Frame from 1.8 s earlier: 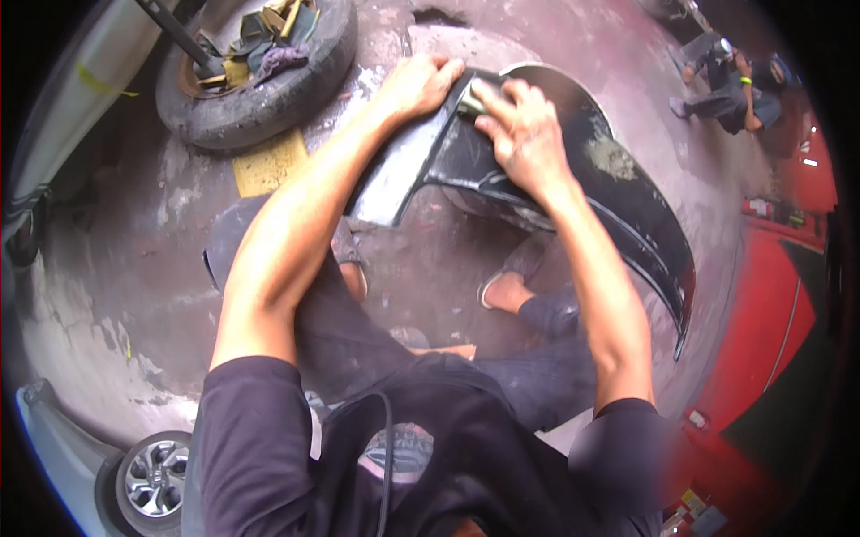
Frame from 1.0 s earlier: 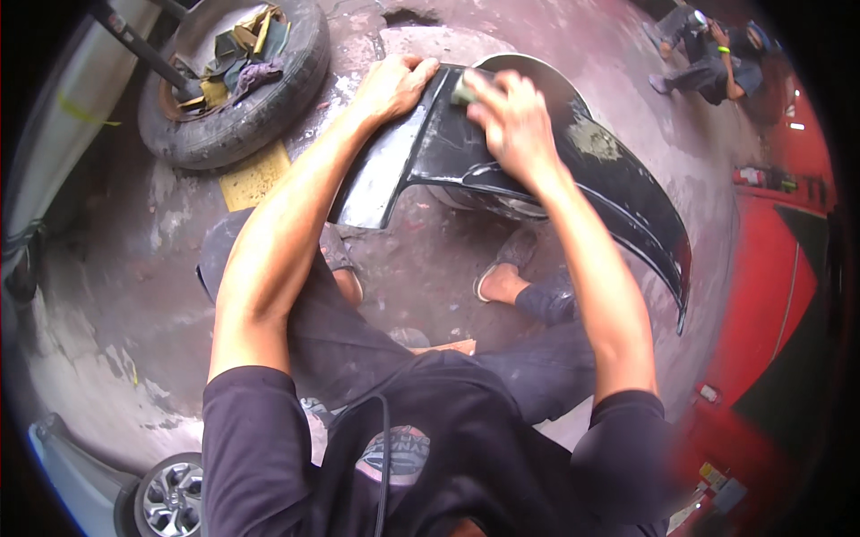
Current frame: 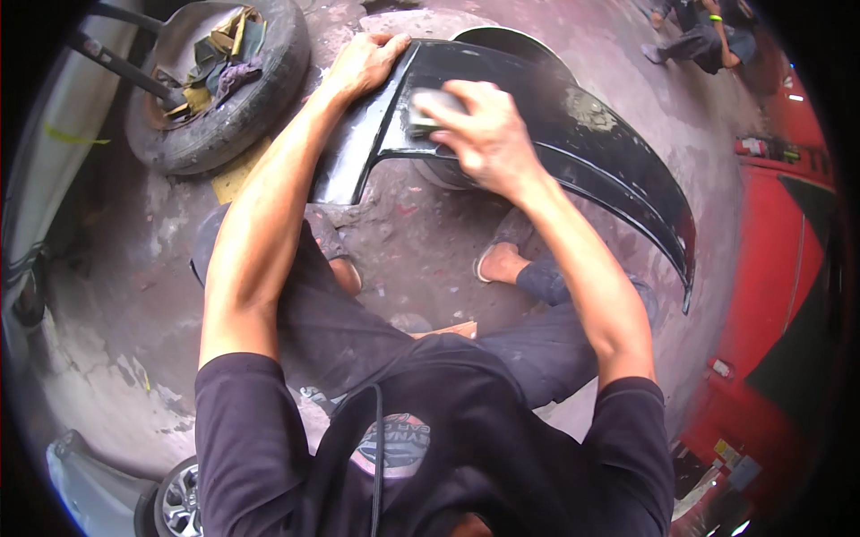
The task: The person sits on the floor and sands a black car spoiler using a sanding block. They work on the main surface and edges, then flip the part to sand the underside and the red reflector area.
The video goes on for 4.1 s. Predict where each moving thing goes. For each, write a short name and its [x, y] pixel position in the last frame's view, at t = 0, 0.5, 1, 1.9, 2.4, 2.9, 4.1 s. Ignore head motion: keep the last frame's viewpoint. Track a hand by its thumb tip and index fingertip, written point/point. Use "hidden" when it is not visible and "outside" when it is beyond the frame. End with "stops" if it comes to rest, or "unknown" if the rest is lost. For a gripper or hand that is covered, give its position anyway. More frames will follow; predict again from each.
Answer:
black car spoiler: [548, 114] [532, 110] [527, 110] [525, 106] [523, 117] stops
sanding block: [430, 114] [420, 126] [422, 144] [540, 121] [571, 137] [518, 95] [575, 101]
right hand: [454, 135]/[438, 106] [437, 150]/[412, 122] [430, 161]/[406, 131] [533, 144]/[527, 110] [564, 155]/[564, 122] [512, 107]/[507, 75] [562, 109]/[562, 80]

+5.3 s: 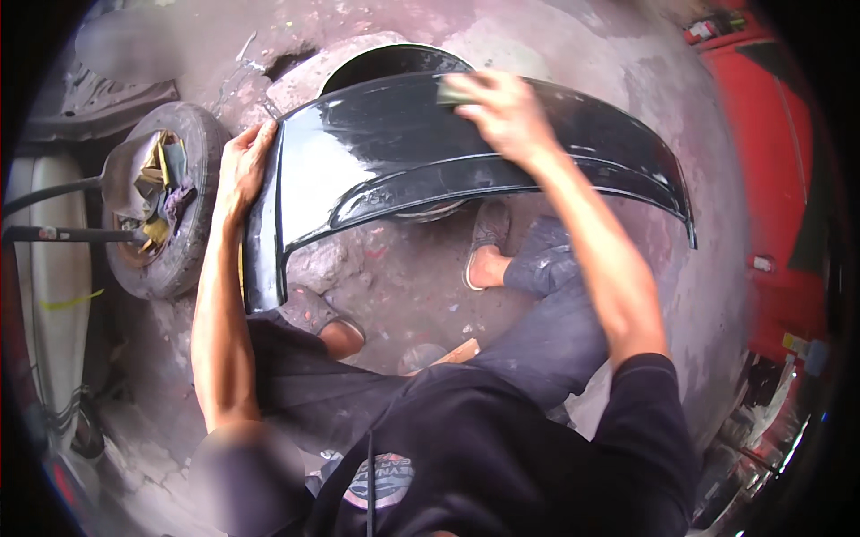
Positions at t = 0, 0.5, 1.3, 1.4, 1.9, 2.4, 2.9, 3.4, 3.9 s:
black car spoiler: [450, 134] [452, 137] [450, 130] [437, 132] [438, 133] [444, 124] [434, 125] [444, 131] [437, 122]
sanding block: [456, 90] [575, 114] [364, 157] [457, 139] [374, 147] [316, 155] [517, 130] [506, 126] [473, 118]
left hand: [273, 123]/[273, 128] [272, 124]/[272, 129] [259, 126]/[259, 131] [262, 124]/[261, 130] [259, 124]/[259, 130] [254, 124]/[256, 129] [229, 133]/[224, 129] [444, 138]/[424, 95] [350, 145]/[326, 101]
right hand: [464, 106]/[453, 77] [552, 123]/[546, 95] [396, 174]/[373, 151] [467, 162]/[449, 136] [395, 163]/[371, 137] [342, 161]/[323, 135] [517, 149]/[517, 111] [503, 145]/[504, 110] [474, 143]/[474, 107]

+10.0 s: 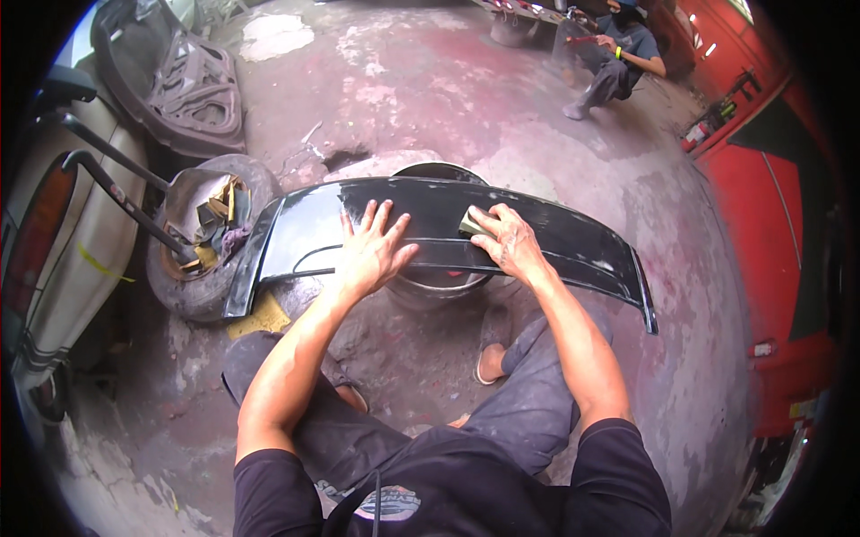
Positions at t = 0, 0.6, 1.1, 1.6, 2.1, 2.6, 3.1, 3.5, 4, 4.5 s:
black car spoiler: [435, 223] [433, 223] [430, 221] [423, 220] [416, 226] [443, 224] [443, 225] [444, 226] [434, 222] [433, 221]
sanding block: [474, 223] [475, 222] [471, 220] [475, 220] [474, 221] [466, 220] [470, 222] [470, 223] [476, 218] [471, 244]
right hand: [476, 240]/[473, 210] [476, 240]/[473, 211] [476, 239]/[472, 209] [477, 238]/[474, 207] [476, 237]/[472, 208] [469, 240]/[467, 210] [471, 242]/[468, 212] [472, 242]/[470, 212] [477, 233]/[475, 205] [472, 263]/[468, 232]

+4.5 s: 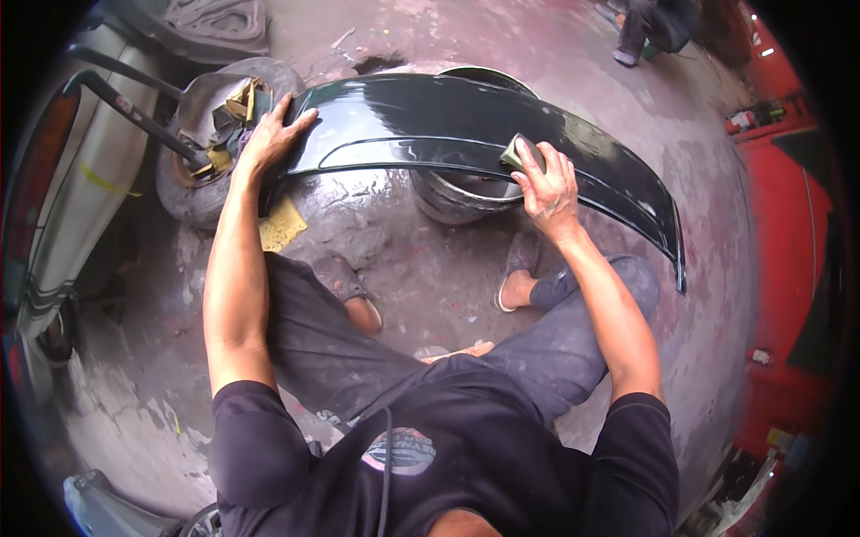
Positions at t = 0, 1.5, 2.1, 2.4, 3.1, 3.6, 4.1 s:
black car spoiler: [477, 128] [442, 112] [465, 111] [460, 122] [467, 123] [448, 125] [460, 128]
sanding block: [520, 154] hidden [471, 175] [530, 131] [519, 132] [462, 124] [463, 106]
left hand: [315, 115]/[286, 96] [399, 152]/[416, 96] [391, 141]/[405, 96] [374, 159]/[384, 109] [391, 150]/[417, 103] [401, 169]/[412, 112] [398, 158]/[451, 135]
right hand: [518, 175]/[519, 141] [430, 173]/[434, 163] [488, 192]/[471, 155] [535, 145]/[530, 113] [518, 149]/[512, 121] [475, 145]/[465, 117] [482, 125]/[475, 99]

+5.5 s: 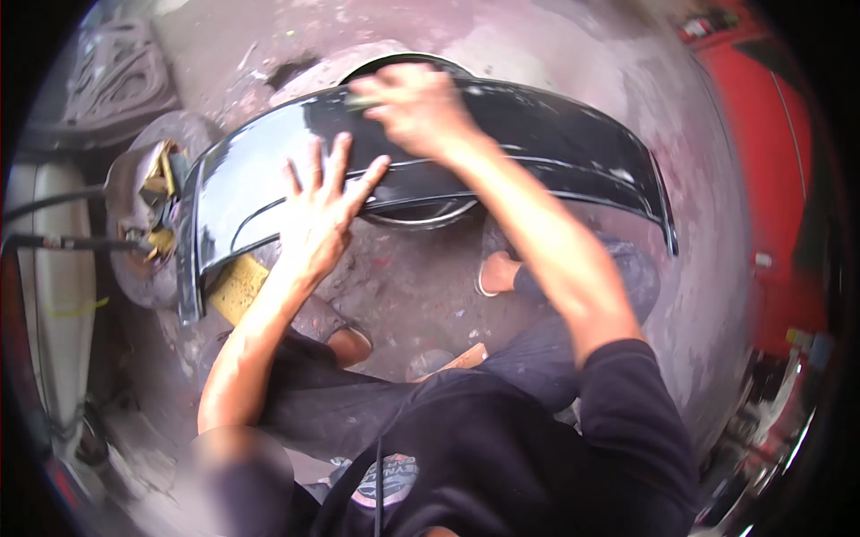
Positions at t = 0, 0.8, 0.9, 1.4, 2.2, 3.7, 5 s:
black car spoiler: [423, 138] [463, 140] [460, 139] [462, 143] [466, 147] stops
sanding block: [365, 95] [602, 121] [531, 94] [559, 115] [609, 174] [516, 170] [570, 127]
left hand: [332, 209]/[383, 158] [325, 203]/[383, 160] [321, 203]/[375, 164] [318, 205]/[372, 160] [307, 198]/[363, 158] stops
right hand: [375, 112]/[362, 86] [599, 130]/[596, 111] [534, 111]/[530, 91] [560, 133]/[558, 112] [595, 182]/[591, 157] [543, 193]/[535, 161] [568, 144]/[567, 121]

